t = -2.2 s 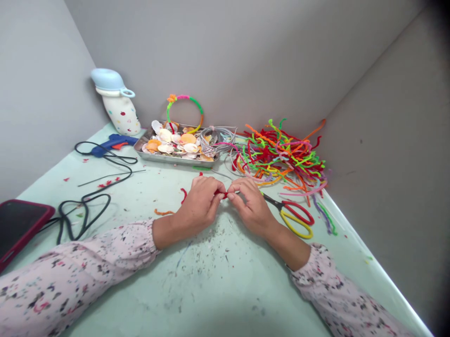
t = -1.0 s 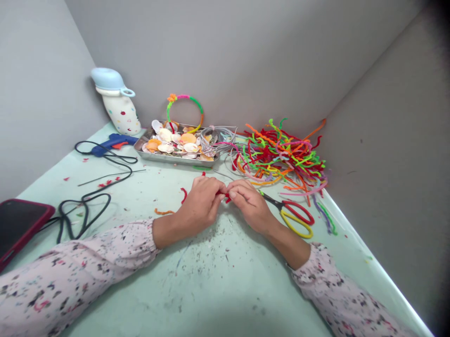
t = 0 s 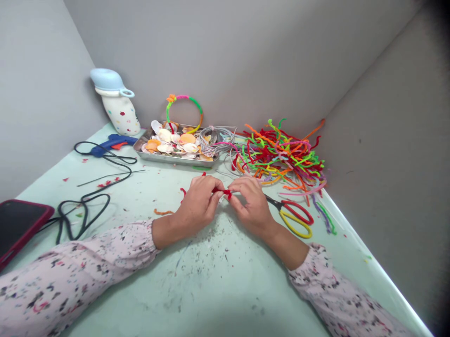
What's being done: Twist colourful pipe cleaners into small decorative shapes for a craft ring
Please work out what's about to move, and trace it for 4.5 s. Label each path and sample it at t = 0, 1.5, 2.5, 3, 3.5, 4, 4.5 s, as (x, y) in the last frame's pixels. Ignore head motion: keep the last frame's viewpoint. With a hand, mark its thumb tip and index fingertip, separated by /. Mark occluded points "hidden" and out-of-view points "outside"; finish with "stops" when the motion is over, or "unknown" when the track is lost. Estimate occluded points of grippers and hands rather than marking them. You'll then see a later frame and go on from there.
right hand: (230, 196)/(227, 193) (231, 193)/(234, 187) (229, 194)/(228, 190) (228, 197)/(229, 202) (230, 194)/(225, 202) (228, 200)/(226, 195) (230, 197)/(228, 195)

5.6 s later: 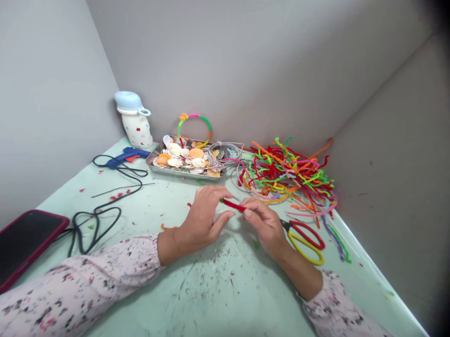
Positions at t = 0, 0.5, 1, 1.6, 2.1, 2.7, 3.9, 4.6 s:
wire headband with red and green wrapping: (232, 202) (237, 194) (224, 203) (219, 206) (220, 205) (219, 194) stops
red pipe cleaner: (234, 205) (245, 197) (226, 218) (221, 220) (221, 221) (224, 210) (230, 209) (226, 211)
left hand: (232, 213)/(233, 200) (218, 194)/(221, 180) (210, 184)/(214, 179) (210, 183)/(212, 180) (213, 185)/(213, 179) (206, 179)/(212, 175) (228, 214)/(234, 205) (231, 215)/(233, 214)
right hand: (247, 211)/(244, 216) (256, 205)/(249, 206) (240, 226)/(233, 225) (233, 228)/(229, 227) (233, 227)/(229, 226) (238, 215)/(232, 213) (239, 212)/(238, 210) (243, 209)/(237, 207)

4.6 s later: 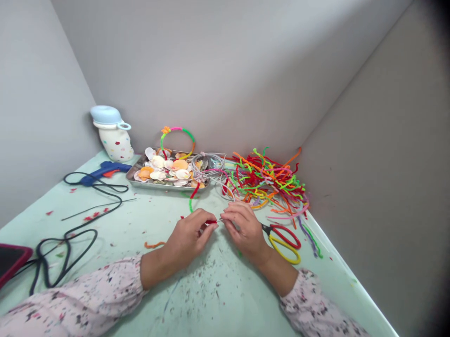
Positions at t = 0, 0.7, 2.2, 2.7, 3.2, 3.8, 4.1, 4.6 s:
bunch of colourful pipe cleaners: (268, 179) (268, 179) (268, 179) (268, 179) (270, 174) (293, 134) (284, 142) (280, 144)
left hand: (215, 226)/(217, 224) (211, 224)/(214, 223) (204, 225)/(212, 213) (204, 227)/(213, 214) stops
right hand: (226, 219)/(220, 217) (229, 216)/(222, 212) (287, 164)/(288, 160) (278, 178)/(277, 178) (280, 180)/(278, 172) (297, 154)/(300, 147) (287, 161)/(289, 153) (288, 160)/(289, 152)

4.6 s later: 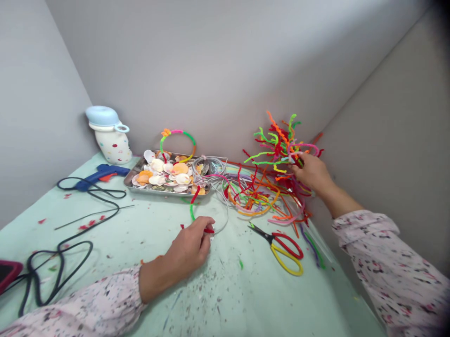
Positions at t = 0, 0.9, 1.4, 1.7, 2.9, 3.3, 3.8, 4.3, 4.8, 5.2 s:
wire headband with red and green wrapping: (208, 211) (208, 210) (208, 211) (208, 211) (208, 210) (208, 211) (207, 211) (195, 214) (199, 215) (198, 212)
red pipe cleaner: (209, 230) (210, 230) (210, 231) (210, 231) (210, 231) (210, 231) (206, 226) (200, 219) (202, 217) hidden
bunch of colourful pipe cleaners: (284, 150) (272, 174) (272, 178) stops
green pipe cleaner: hidden hidden hidden hidden hidden (260, 180) (255, 183) (239, 217) (226, 233) (227, 232)
left hand: (207, 236)/(214, 225) (207, 236)/(215, 226) (208, 236)/(216, 226) (208, 236)/(215, 226) (207, 237)/(215, 227) (208, 236)/(217, 227) (207, 236)/(220, 234) (199, 230)/(218, 222) (213, 232)/(216, 228) (203, 221)/(205, 223)
right hand: (291, 165)/(292, 157) (269, 185)/(270, 186) (266, 191)/(266, 196) (261, 189)/(261, 192) (244, 187)/(244, 189) (257, 168)/(258, 177) (253, 187)/(246, 193) (243, 224)/(231, 226) (224, 242)/(229, 256) (229, 239)/(226, 252)

